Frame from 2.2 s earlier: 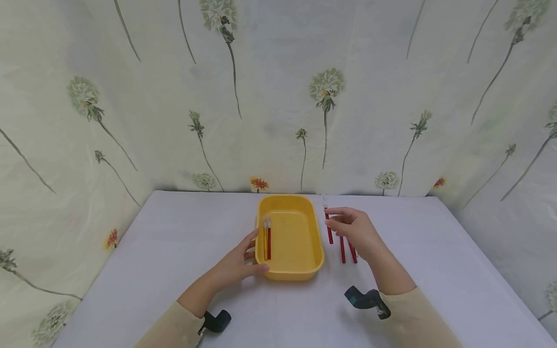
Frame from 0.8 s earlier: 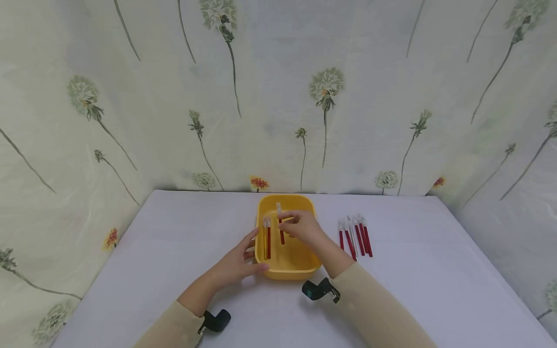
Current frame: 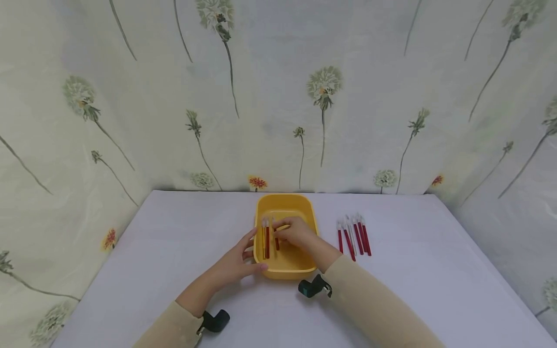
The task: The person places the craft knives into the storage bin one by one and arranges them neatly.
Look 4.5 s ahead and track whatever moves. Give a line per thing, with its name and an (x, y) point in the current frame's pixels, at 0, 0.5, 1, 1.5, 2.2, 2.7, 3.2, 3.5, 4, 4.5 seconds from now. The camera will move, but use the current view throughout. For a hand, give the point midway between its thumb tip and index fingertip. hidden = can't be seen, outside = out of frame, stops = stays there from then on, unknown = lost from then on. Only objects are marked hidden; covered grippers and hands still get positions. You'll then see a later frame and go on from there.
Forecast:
right hand: (283, 229) (282, 231) (281, 231) (281, 232) (283, 230) (288, 224) (306, 222) (317, 221) (338, 221) (358, 227)

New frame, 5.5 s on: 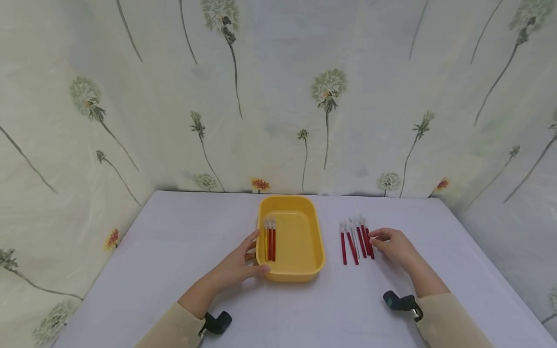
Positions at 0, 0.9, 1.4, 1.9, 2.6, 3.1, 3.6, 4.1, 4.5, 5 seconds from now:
red craft knife with clear cap: (369, 239) (372, 240) (372, 239) (374, 240) (372, 237) (357, 234) (340, 231) (317, 227) (302, 225) (288, 227)
right hand: (377, 237) (376, 236) (377, 235) (378, 236) (375, 231) (361, 229) (344, 223) (324, 220) (309, 222) (295, 224)

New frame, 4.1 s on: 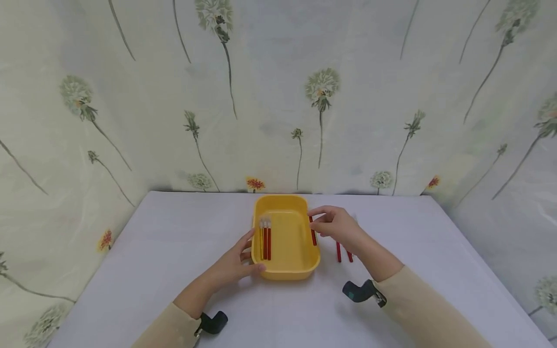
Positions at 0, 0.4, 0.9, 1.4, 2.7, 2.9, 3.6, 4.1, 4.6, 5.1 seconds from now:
red craft knife with clear cap: (312, 225) (297, 223) (283, 226) (278, 231) (275, 239) stops
right hand: (318, 218) (304, 220) (290, 222) (286, 227) (282, 233) (282, 234) (284, 231) (287, 226) (302, 221) (320, 220)

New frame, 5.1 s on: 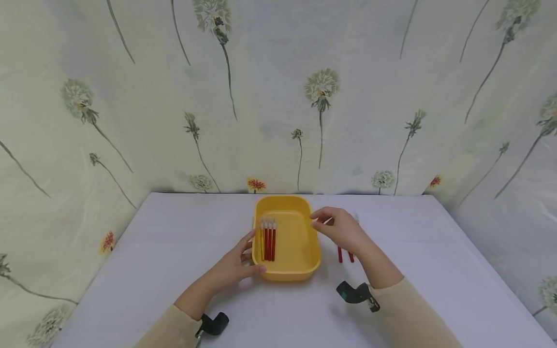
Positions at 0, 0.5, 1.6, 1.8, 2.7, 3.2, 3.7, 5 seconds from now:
right hand: (321, 221) (336, 223) (363, 229) (366, 229) (367, 229) (367, 230) (369, 230) (364, 224)

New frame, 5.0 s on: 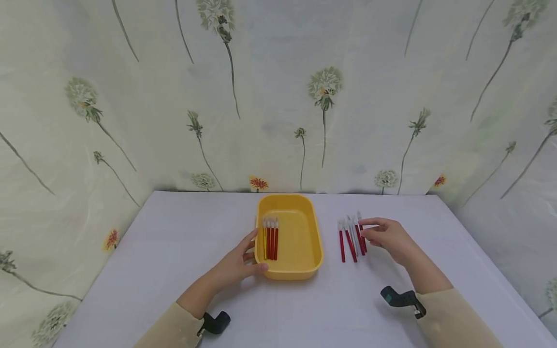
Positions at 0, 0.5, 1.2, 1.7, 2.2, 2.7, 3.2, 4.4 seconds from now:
red craft knife with clear cap: (362, 231) (347, 227) (316, 226) (295, 226) (283, 230) (282, 235) (282, 238) (283, 239)
right hand: (367, 224) (353, 220) (323, 219) (304, 222) (292, 225) (290, 231) stops

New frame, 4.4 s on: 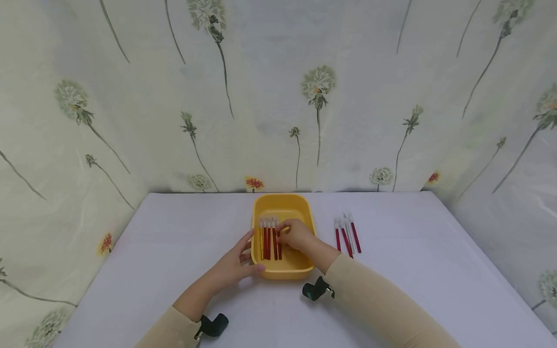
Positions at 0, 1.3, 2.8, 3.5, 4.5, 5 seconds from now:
right hand: (288, 233) (302, 218) (358, 226) (361, 229) stops

